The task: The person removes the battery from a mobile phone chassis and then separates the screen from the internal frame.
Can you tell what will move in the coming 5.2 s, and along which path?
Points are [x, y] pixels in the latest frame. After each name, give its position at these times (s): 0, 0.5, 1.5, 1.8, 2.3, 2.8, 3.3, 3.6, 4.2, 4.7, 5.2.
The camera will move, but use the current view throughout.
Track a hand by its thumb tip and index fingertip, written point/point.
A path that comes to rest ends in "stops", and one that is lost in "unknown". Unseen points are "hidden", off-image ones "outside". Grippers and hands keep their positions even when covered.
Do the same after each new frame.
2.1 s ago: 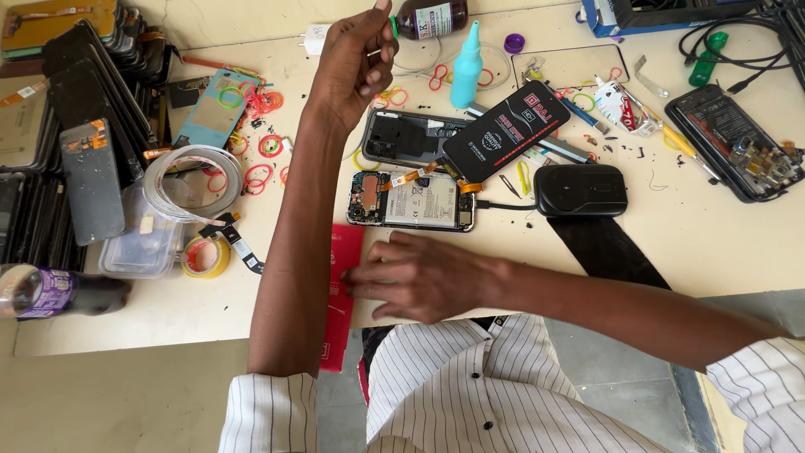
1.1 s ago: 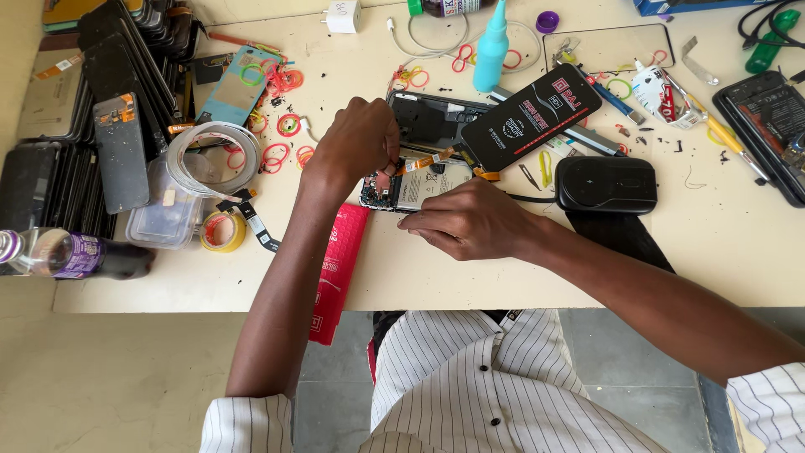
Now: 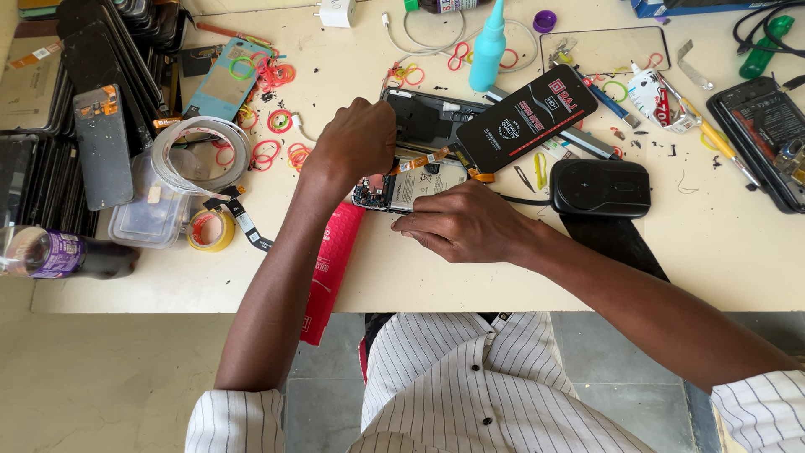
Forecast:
replacement screen with pink backing: [526, 118] [526, 118] [526, 118] [526, 118] [526, 118] [517, 130] [533, 122] [524, 112] [478, 153] [477, 127] [344, 91]
left hand: [382, 156]/[383, 147] [372, 168]/[382, 164] [376, 171]/[379, 165] [377, 167]/[380, 164] [394, 136]/[396, 103] [483, 74]/[478, 68] [460, 66]/[489, 89] [427, 55]/[473, 59] [424, 47]/[472, 81] [445, 82]/[444, 82] [318, 39]/[305, 55]
right hand: [410, 236]/[402, 228] [410, 238]/[401, 229] [410, 238]/[400, 229] [411, 238]/[401, 229] [439, 168]/[428, 160] [533, 162]/[494, 103] [548, 165]/[520, 109] [552, 134]/[509, 96] [504, 100]/[456, 138] [542, 59]/[464, 116] [438, 218]/[434, 168]

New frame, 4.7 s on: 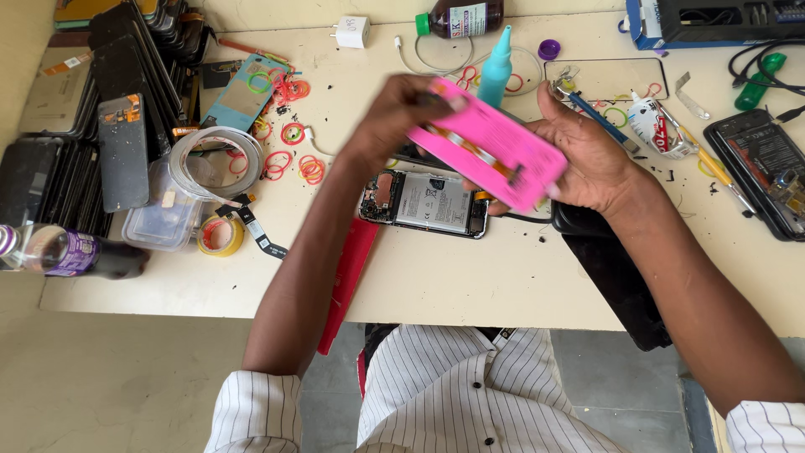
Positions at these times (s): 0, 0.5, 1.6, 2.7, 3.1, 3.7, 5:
opened phone chassis: [424, 201] [424, 201] [424, 201] [424, 201] [424, 201] [417, 199] [441, 193]
white phone battery: [434, 201] [434, 201] [434, 201] [434, 201] [434, 201] [422, 202] [453, 197]
replacement screen with pink backing: [488, 145] [360, 107] [346, 119] [326, 120] [344, 117] stops
black power bank with short cable: [585, 218] [585, 218] [585, 218] [592, 209] [630, 191] [650, 202] [650, 202]
left hand: [458, 103]/[457, 102] [338, 58]/[324, 72] [349, 96]/[334, 74] [382, 72]/[376, 60] [384, 71]/[380, 60] [403, 80]/[399, 77] outside
right hand: [551, 85]/[474, 135] [446, 230]/[444, 183] [498, 223]/[493, 208] [577, 253]/[564, 183] [611, 229]/[617, 168] [426, 242]/[414, 172] [455, 244]/[445, 157]

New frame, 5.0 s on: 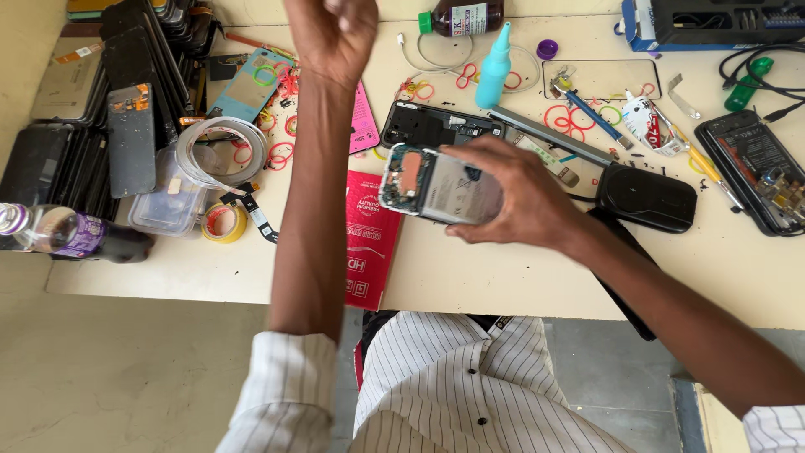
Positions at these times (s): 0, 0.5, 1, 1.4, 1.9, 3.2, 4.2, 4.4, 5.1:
opened phone chassis: [443, 186] [471, 129] [469, 139] [459, 151] [464, 158] [442, 137] [448, 146] [476, 173] [479, 156]
white phone battery: [455, 189] [483, 135] [476, 157] [466, 165] [466, 177] [489, 162] [568, 124] [582, 127] [574, 127]
left hand: outside [478, 116]/[492, 97] [478, 131]/[499, 112] [475, 143]/[497, 123] [476, 141]/[495, 141] [496, 161]/[481, 128] [456, 152]/[487, 122] [467, 170]/[501, 139] [477, 162]/[477, 122]
right hand: [455, 236]/[448, 149] [478, 167]/[506, 97] [512, 135]/[510, 133] [511, 140]/[520, 132] [499, 167]/[496, 163] [500, 175]/[544, 149] [583, 114]/[585, 89] [593, 109]/[595, 86] [499, 140]/[509, 124]

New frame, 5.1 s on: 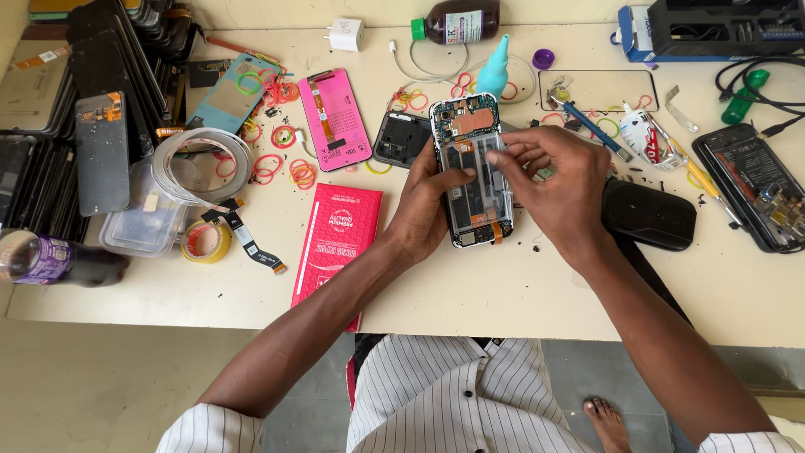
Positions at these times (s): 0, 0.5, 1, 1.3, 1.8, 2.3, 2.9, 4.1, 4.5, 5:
opened phone chassis: [473, 170] [474, 169] [478, 169] [476, 168] [471, 162] [470, 160] [465, 158] [459, 195] [469, 207] [469, 210]
left hand: [471, 177]/[470, 135] [480, 173]/[461, 122] [465, 171]/[458, 120] [476, 164]/[467, 124] [462, 188]/[456, 118] [479, 200]/[453, 115] [478, 180]/[456, 114] [435, 131]/[497, 137] [455, 140]/[504, 137] [465, 148]/[502, 141]
right hand: [494, 154]/[504, 138] [491, 159]/[498, 157] [486, 163]/[481, 148] [489, 167]/[473, 135] [500, 172]/[498, 145] [512, 182]/[495, 148] [484, 200]/[487, 150] [478, 190]/[482, 174] [501, 156]/[513, 142] [504, 150]/[508, 145]

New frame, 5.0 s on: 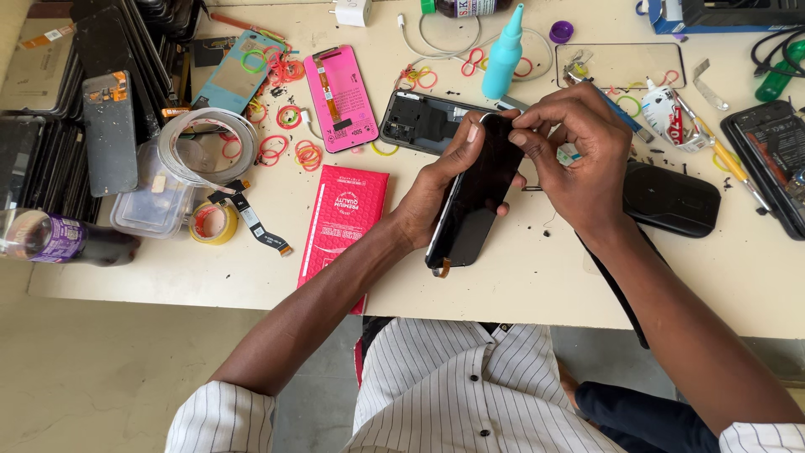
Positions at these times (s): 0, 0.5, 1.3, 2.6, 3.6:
left hand: [474, 125]/[514, 118] [468, 126]/[513, 121] [463, 116]/[508, 118] [472, 121]/[510, 124] [458, 115]/[488, 107]
right hand: [515, 127]/[521, 122] [515, 134]/[516, 123] [511, 132]/[514, 120] [512, 135]/[507, 122] [519, 146]/[525, 108]

